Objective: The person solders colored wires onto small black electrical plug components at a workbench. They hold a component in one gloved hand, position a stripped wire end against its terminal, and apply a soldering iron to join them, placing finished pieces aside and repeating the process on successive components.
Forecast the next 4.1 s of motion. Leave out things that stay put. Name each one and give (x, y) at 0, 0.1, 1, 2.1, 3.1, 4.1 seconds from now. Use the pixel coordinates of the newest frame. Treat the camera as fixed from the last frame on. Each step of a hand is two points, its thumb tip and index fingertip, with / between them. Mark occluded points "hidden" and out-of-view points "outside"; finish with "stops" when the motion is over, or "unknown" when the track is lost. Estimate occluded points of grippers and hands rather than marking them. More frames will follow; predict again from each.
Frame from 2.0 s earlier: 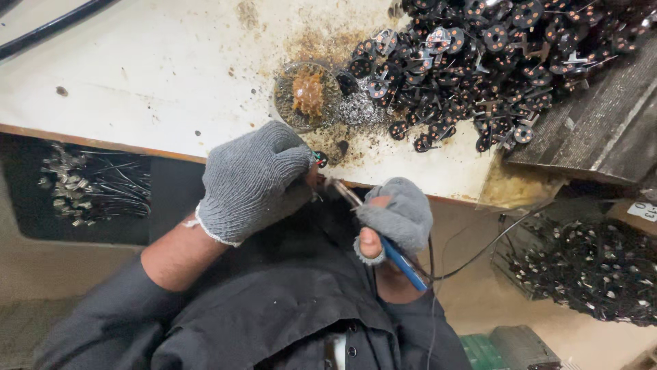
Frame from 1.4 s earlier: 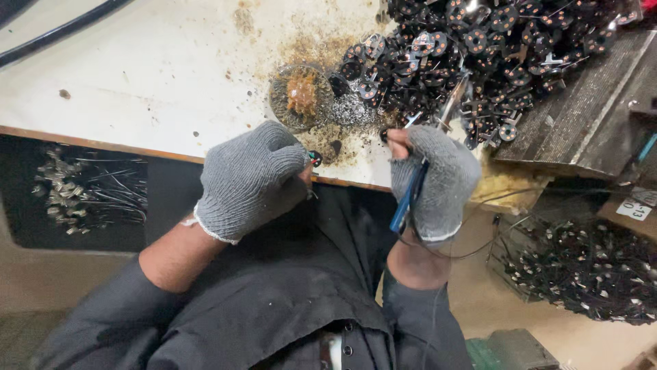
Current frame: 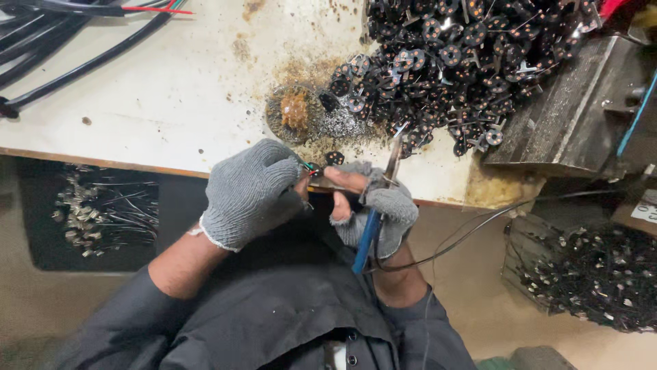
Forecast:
blue-handled soldering iron: (377, 206) (355, 207) (348, 196) (358, 186) (377, 188) (377, 186)
black cable with red and green wires: (305, 169) (303, 168) hidden outside stops
black cable with red and green wires: (67, 8) (67, 8) (67, 8) (140, 9) (296, 192) (311, 195)
round black plug component: (314, 172) (312, 178) hidden (326, 36) stops
left hand: (305, 179)/(296, 176) (300, 182)/(292, 179) (356, 117)/(385, 68) (114, 39)/(107, 41) (296, 202)/(291, 192) (309, 199)/(303, 201)
right hand: (331, 187)/(331, 168) (321, 185)/(316, 166) (342, 176)/(340, 164) (330, 166)/(335, 150) (326, 189)/(370, 166) (324, 194)/(337, 180)

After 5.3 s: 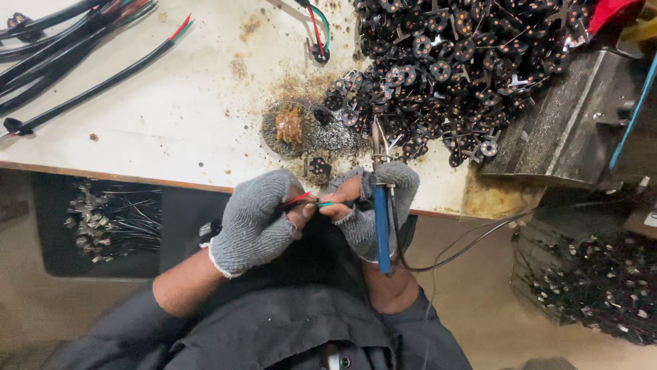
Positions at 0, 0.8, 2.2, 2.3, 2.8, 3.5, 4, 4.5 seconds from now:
blue-handled soldering iron: (381, 195) (378, 199) (355, 209) (362, 218) (359, 231) (346, 241) stops
black cable with red and green wires: (293, 201) (296, 210) (276, 198) (278, 196) (283, 199) stops
round black plug component: (318, 166) (318, 166) (299, 182) stops
left hand: (310, 210)/(303, 208) (309, 221)/(298, 209) (288, 207)/(281, 195) (290, 206)/(285, 194) stops
right hand: (324, 201)/(335, 195) (323, 204)/(354, 182) (313, 223)/(327, 190) (330, 241)/(340, 200) (333, 223)/(339, 204) (329, 231)/(327, 218) stops

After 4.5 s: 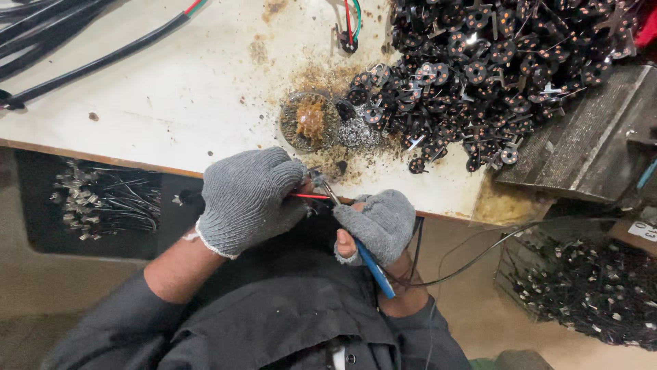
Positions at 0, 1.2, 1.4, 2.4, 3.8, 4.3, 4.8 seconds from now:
blue-handled soldering iron: (357, 239) (360, 242) (361, 243) (392, 201) (376, 210) (387, 199) (383, 198)
black cable with red and green wires: (296, 194) (297, 197) (298, 197) (299, 194) (310, 198) (240, 129) (251, 129)
round black plug component: (316, 178) (316, 178) (316, 179) (315, 177) (318, 164) (249, 77) (266, 91)
left hand: (303, 201)/(296, 190) (307, 202)/(295, 190) (306, 202)/(296, 191) (305, 201)/(295, 191) (310, 211)/(299, 201) (271, 142)/(255, 146) (269, 144)/(258, 137)
right hand: (341, 226)/(340, 211) (339, 229)/(338, 217) (342, 231)/(343, 219) (346, 183)/(382, 172) (325, 199)/(331, 198) (340, 184)/(369, 178) (335, 184)/(365, 176)

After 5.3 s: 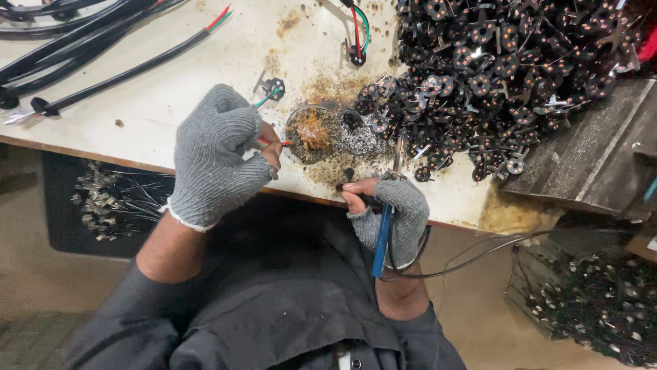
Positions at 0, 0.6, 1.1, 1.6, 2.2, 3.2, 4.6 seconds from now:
blue-handled soldering iron: (388, 208) (388, 209) (395, 226) (365, 209) (360, 210) (356, 248) (357, 248)
black cable with red and green wires: (260, 139) (244, 135) (304, 229) (310, 185) (311, 186) stops
round black plug component: (274, 89) (255, 85) (340, 210) (321, 186) stops
left hand: (274, 150)/(267, 141) (267, 137)/(254, 139) (326, 255)/(313, 247) (310, 205)/(303, 192) (309, 203)/(296, 199) (315, 203)/(305, 196) (314, 196)/(305, 191)
right hand: (341, 192)/(370, 187) (342, 193)/(354, 188) (329, 218)/(346, 195) (323, 196)/(333, 177) (321, 204)/(334, 193) (336, 237)/(337, 222) (337, 236)/(336, 225)

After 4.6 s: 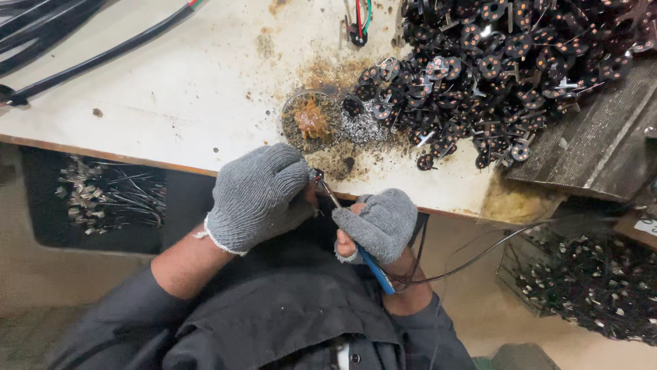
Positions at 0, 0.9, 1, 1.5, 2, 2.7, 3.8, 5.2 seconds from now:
blue-handled soldering iron: (356, 238) (368, 234) (369, 229) (397, 211) (466, 191) (373, 203) (358, 205) (412, 210)
black cable with red and green wires: (312, 177) (312, 176) (312, 177) (312, 176) (313, 173) (316, 174) (290, 179) hidden
black cable with red and green wires: (103, 58) (103, 58) (103, 58) (103, 58) (103, 58) (103, 58) (103, 58) (262, 151)
round black plug component: (425, 161) (425, 161) (425, 161) (425, 161) (420, 160) (353, 167) stops
left hand: (312, 186)/(302, 181) (311, 199)/(301, 184) (309, 200)/(302, 184) (312, 180)/(300, 182) (312, 178)/(298, 181) (310, 181)/(304, 181) (280, 194)/(279, 175) (269, 149)/(251, 152)
right hand: (335, 226)/(335, 216) (348, 222)/(354, 209) (347, 217)/(354, 209) (376, 217)/(383, 197) (421, 161)/(477, 160) (356, 173)/(361, 167) (329, 191)/(328, 174) (361, 206)/(400, 190)

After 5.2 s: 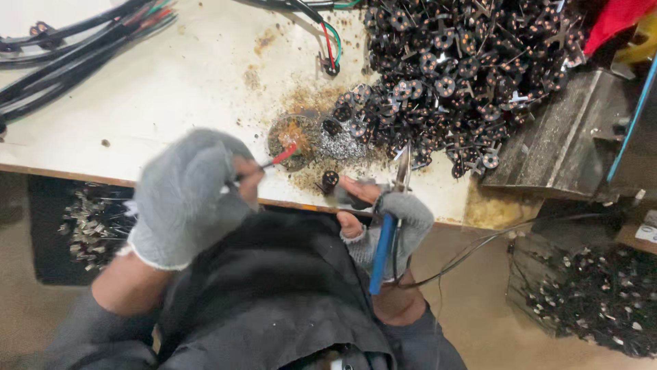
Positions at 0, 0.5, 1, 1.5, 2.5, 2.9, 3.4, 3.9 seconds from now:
blue-handled soldering iron: (390, 218) (386, 223) (379, 232) (376, 226) (367, 207) (361, 207) (346, 210) (360, 228)
black cable with red and green wires: (251, 172) (305, 231) (304, 230) (298, 229) (247, 147) (246, 146) (274, 204) (291, 203)
round black plug component: (330, 181) (330, 181) (330, 181) (330, 181) (329, 180) (328, 179) (308, 191) (307, 192)
left hand: (257, 170)/(240, 172) (297, 246)/(291, 226) (314, 239)/(310, 218) (308, 235)/(300, 225) (273, 152)/(258, 148) (271, 147)/(259, 146) (287, 214)/(277, 203) (297, 212)/(291, 197)
right hand: (343, 216)/(379, 201) (332, 224)/(341, 214) (327, 224)/(332, 216) (319, 225)/(335, 222) (343, 190)/(338, 177) (338, 189)/(333, 172) (299, 208)/(327, 204) (330, 248)/(347, 213)

